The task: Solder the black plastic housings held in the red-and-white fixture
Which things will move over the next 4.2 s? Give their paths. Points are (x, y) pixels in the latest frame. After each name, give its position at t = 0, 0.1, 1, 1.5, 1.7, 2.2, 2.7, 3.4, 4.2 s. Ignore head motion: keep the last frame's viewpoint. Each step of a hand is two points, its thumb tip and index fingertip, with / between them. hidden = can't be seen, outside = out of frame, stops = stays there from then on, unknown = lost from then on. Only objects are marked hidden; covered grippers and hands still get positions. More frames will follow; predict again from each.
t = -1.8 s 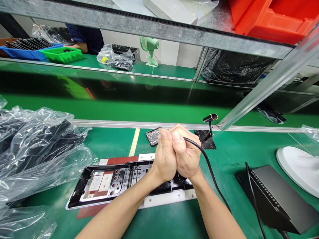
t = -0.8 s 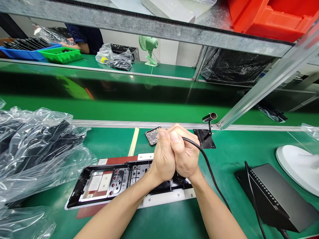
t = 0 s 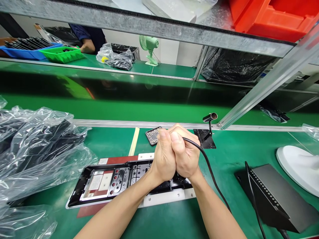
left hand: (165, 130)/(179, 149) (166, 130)/(180, 149) (165, 130)/(176, 150) stops
right hand: (172, 134)/(172, 152) (172, 134)/(172, 152) (172, 134)/(166, 149) (172, 134)/(168, 150) stops

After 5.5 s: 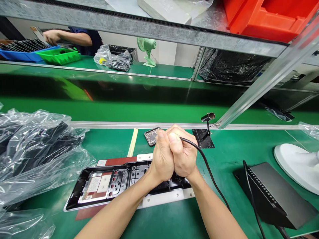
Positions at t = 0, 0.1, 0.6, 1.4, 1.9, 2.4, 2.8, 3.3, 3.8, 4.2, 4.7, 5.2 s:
corded soldering iron with yellowish handle: (174, 152) (174, 152) (174, 152) (174, 152) (175, 150) (169, 153) (167, 156) (169, 156) (166, 156) (165, 157) (162, 158) (161, 158)
left hand: (163, 131)/(177, 150) (163, 130)/(177, 149) (163, 131)/(174, 149) (163, 131)/(175, 148) (168, 129)/(183, 149) (136, 164)/(133, 174) (135, 179)/(136, 181) stops
right hand: (169, 134)/(168, 151) (169, 134)/(166, 150) (169, 134)/(166, 150) (169, 134)/(167, 151) (174, 132)/(157, 135) (179, 133)/(173, 149) (181, 133)/(173, 151) (185, 134)/(172, 152) (183, 134)/(170, 154) (180, 135)/(170, 154) (177, 135)/(168, 156) (174, 136)/(168, 157)

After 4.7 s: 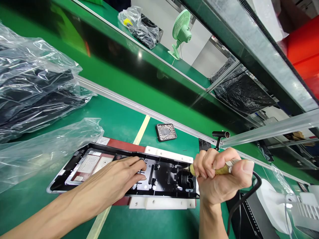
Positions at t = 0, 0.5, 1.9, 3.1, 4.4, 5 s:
corded soldering iron with yellowish handle: (209, 171) (209, 171) (209, 171) (209, 169) (210, 171) (227, 174)
left hand: (143, 173)/(142, 176) (143, 175)/(140, 176) (138, 175)/(137, 183) (139, 176)/(149, 171) (139, 174)/(148, 174) (140, 174)/(146, 177)
right hand: (243, 155)/(219, 171) (243, 156)/(219, 173) (248, 160)/(218, 172) (252, 159)/(219, 171) (258, 163)/(223, 177) (293, 177)/(250, 184)

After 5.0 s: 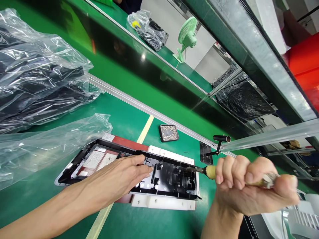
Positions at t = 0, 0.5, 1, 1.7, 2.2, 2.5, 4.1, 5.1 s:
corded soldering iron with yellowish handle: (232, 175) (217, 191) (195, 192) (197, 193) (210, 191) stops
right hand: (295, 180)/(255, 186) (304, 185)/(250, 208) (253, 175)/(212, 204) (235, 175)/(203, 197) (222, 170)/(198, 187) (221, 165)/(200, 183) (213, 169)/(183, 150) (208, 168)/(179, 158)

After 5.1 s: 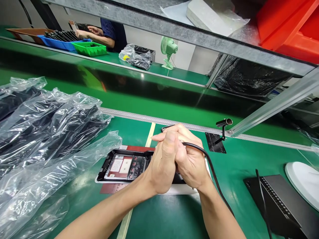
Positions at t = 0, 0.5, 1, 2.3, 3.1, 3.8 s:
left hand: (172, 131)/(194, 146) (172, 131)/(193, 152) (168, 130)/(194, 151) (173, 130)/(200, 146) (169, 133)/(191, 148) (168, 134)/(187, 152)
right hand: (169, 140)/(153, 140) (169, 140)/(153, 141) (168, 140)/(153, 142) (169, 138)/(153, 144) (167, 140)/(152, 145) (167, 141)/(155, 148)

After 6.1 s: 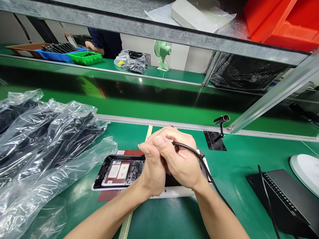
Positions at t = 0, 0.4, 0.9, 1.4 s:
left hand: (147, 142)/(170, 146) (159, 140)/(175, 142) unknown
right hand: (151, 136)/(149, 153) (155, 136)/(143, 152) (156, 136)/(154, 156) (156, 137)/(159, 158)

